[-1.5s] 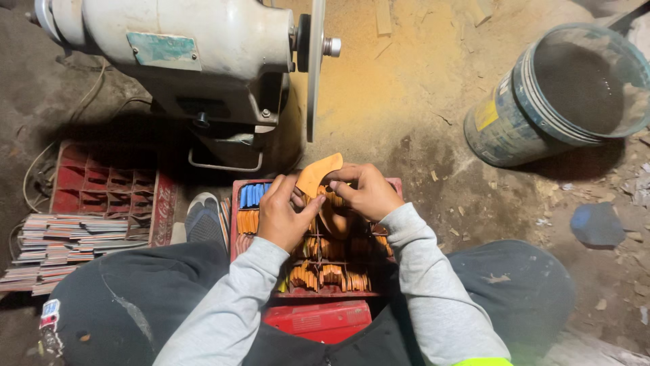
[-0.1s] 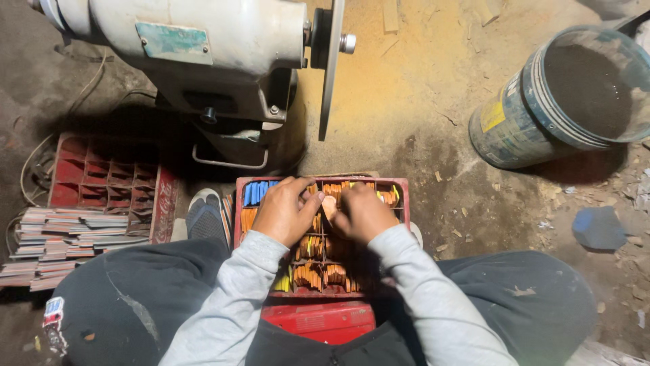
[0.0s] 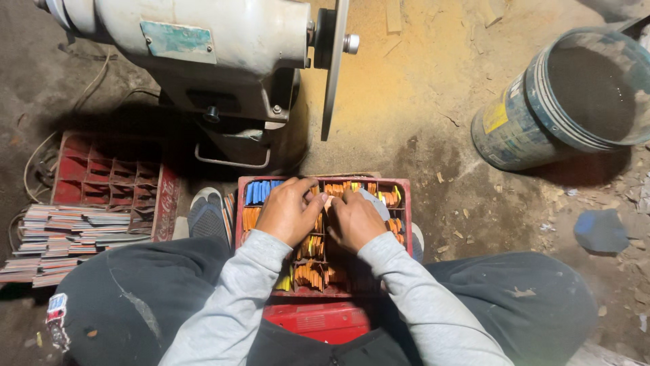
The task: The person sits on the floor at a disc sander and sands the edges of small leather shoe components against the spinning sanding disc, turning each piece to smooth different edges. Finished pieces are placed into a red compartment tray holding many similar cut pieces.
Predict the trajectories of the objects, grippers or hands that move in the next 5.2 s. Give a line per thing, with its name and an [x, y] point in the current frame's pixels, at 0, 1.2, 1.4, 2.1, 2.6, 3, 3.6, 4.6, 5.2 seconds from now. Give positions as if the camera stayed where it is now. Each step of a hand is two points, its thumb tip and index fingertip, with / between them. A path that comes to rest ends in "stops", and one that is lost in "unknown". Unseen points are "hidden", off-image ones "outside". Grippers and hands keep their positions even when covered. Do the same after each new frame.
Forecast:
curved orange leather piece: [329, 203] [328, 138] [327, 129] [324, 168] [327, 131] [326, 133] [325, 164] [322, 164] [332, 170]
left hand: [324, 195]/[316, 183] [334, 164]/[336, 156] [331, 156]/[332, 150] [325, 193]/[312, 169] [328, 160]/[328, 158] [327, 160]/[327, 159] [325, 192]/[312, 170] [330, 192]/[320, 184] [328, 187]/[319, 168]
right hand: [334, 228]/[339, 206] [342, 145]/[333, 122] [341, 139]/[331, 115] [346, 172]/[333, 166] [343, 144]/[331, 119] [340, 145]/[328, 120] [347, 170]/[332, 160] [339, 175]/[324, 160] [351, 163]/[347, 151]

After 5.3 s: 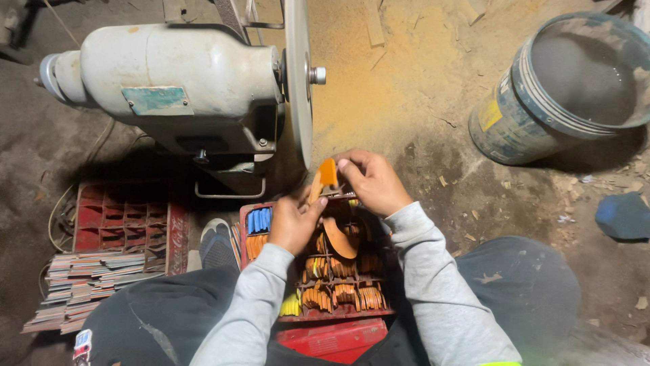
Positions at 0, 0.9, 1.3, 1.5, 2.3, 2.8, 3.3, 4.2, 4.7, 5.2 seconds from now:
curved orange leather piece: [323, 179] [312, 171] [317, 173] [312, 154] [314, 182] [313, 158] [311, 165] [312, 152] [313, 178] [324, 209]
left hand: [326, 198]/[320, 187] [320, 197]/[322, 196] [326, 195]/[327, 188] [319, 179]/[321, 181] [325, 205]/[327, 204] [320, 184]/[323, 185] [316, 192]/[318, 196] [320, 181]/[321, 181] [322, 201]/[322, 201] [305, 216]/[304, 198]
right hand: [339, 165]/[331, 163] [334, 179]/[317, 167] [338, 174]/[325, 165] [331, 164]/[316, 147] [334, 186]/[321, 178] [332, 168]/[319, 156] [326, 180]/[315, 163] [333, 165]/[320, 151] [336, 187]/[321, 177] [353, 200]/[332, 194]

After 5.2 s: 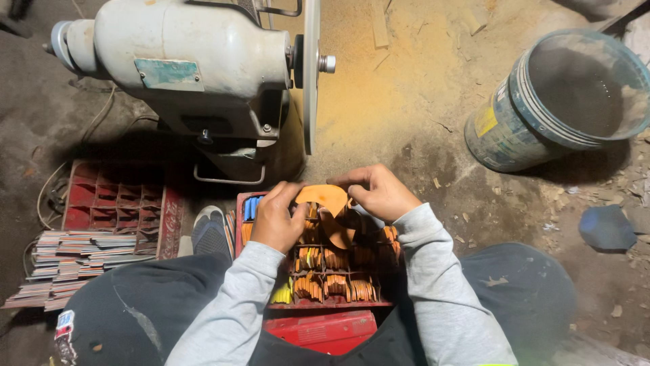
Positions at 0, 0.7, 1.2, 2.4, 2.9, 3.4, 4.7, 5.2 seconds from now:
curved orange leather piece: [324, 196] [330, 173] [316, 146] [360, 212] [360, 209] [370, 224] hidden hidden
curved orange leather piece: [338, 233] [338, 233] [338, 233] [338, 233] [344, 218] [322, 158] [320, 163] [315, 140]
left hand: [303, 203]/[304, 186] [332, 210]/[316, 178] [321, 179]/[323, 170] [320, 228]/[337, 216] [327, 222]/[334, 207] [322, 183]/[322, 173] [323, 189]/[319, 180] [319, 166]/[320, 171]
right hand: [352, 190]/[331, 184] [338, 184]/[346, 178] [332, 157]/[322, 141] [372, 207]/[369, 198] [355, 196]/[362, 194] [329, 164]/[327, 150] [333, 170]/[323, 151] [324, 156]/[314, 124]

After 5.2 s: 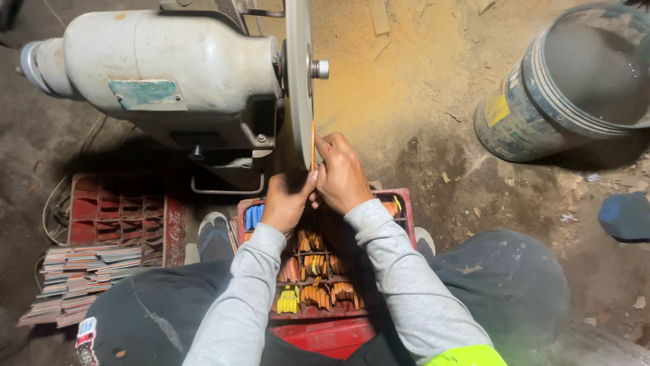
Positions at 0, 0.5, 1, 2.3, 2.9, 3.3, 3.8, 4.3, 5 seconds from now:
curved orange leather piece: [313, 147] [319, 192] [313, 146] [313, 148] [321, 178] [313, 154] [326, 189] [339, 193] [314, 160]
left hand: [319, 173]/[320, 179] [318, 215]/[309, 196] [317, 175]/[319, 181] [317, 177]/[319, 176] [323, 208]/[314, 192] [317, 183]/[323, 182] [319, 215]/[310, 195] [336, 222]/[314, 198] [325, 183]/[326, 172]
right hand: [324, 164]/[311, 130] [337, 193]/[322, 188] [324, 164]/[313, 137] [326, 162]/[312, 134] [335, 183]/[323, 173] [322, 170]/[310, 141] [348, 205]/[333, 195] [354, 193]/[353, 174] [339, 165]/[321, 144]

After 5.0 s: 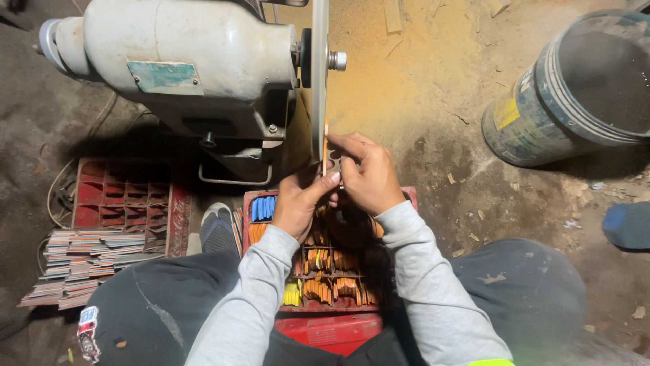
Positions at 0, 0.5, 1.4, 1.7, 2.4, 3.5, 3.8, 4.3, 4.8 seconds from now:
curved orange leather piece: [325, 153] [324, 152] [324, 147] [323, 167] [324, 146] [324, 167] [330, 193] [334, 178] [325, 148]
left hand: [335, 176]/[335, 166] [327, 180]/[329, 169] [331, 173]/[332, 164] [332, 194]/[335, 184] [333, 173]/[332, 165] [329, 192]/[330, 170] [327, 216]/[315, 181] [340, 216]/[334, 186] [333, 173]/[337, 169]
right hand: [349, 159]/[332, 138] [343, 163]/[328, 140] [343, 156]/[326, 136] [345, 176]/[328, 160] [345, 156]/[328, 137] [342, 172]/[329, 155] [351, 185]/[337, 187] [340, 186]/[350, 182] [343, 160]/[329, 138]

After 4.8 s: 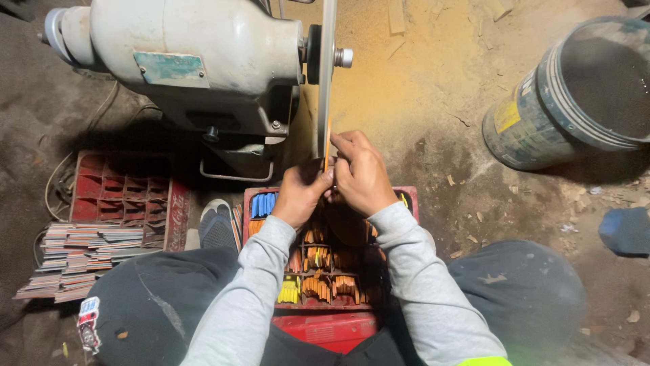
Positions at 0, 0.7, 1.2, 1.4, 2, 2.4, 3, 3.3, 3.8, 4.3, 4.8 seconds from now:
curved orange leather piece: [328, 145] [332, 187] [344, 189] [349, 193] [374, 206] [377, 211] [382, 215] hidden hidden hidden hidden
curved orange leather piece: [347, 235] [347, 235] [347, 235] [347, 235] [347, 235] [346, 232] [332, 212] [345, 189] [334, 162] [326, 142] [324, 156]
left hand: [335, 171]/[339, 167] [328, 211]/[325, 189] [329, 213]/[327, 190] [335, 217]/[335, 193] [332, 209]/[327, 194] [331, 217]/[327, 205] [329, 214]/[321, 200] [351, 223]/[334, 190] [343, 189]/[343, 170] [335, 167]/[333, 162] [332, 184]/[333, 178]
right hand: [345, 158]/[332, 135] [355, 186]/[339, 178] [366, 182]/[356, 174] [376, 183]/[366, 156] [385, 201]/[388, 191] [388, 207]/[393, 189] [342, 238]/[341, 209] [354, 197]/[355, 180] [342, 165]/[339, 140] [344, 148]/[331, 121] [345, 167]/[332, 143]

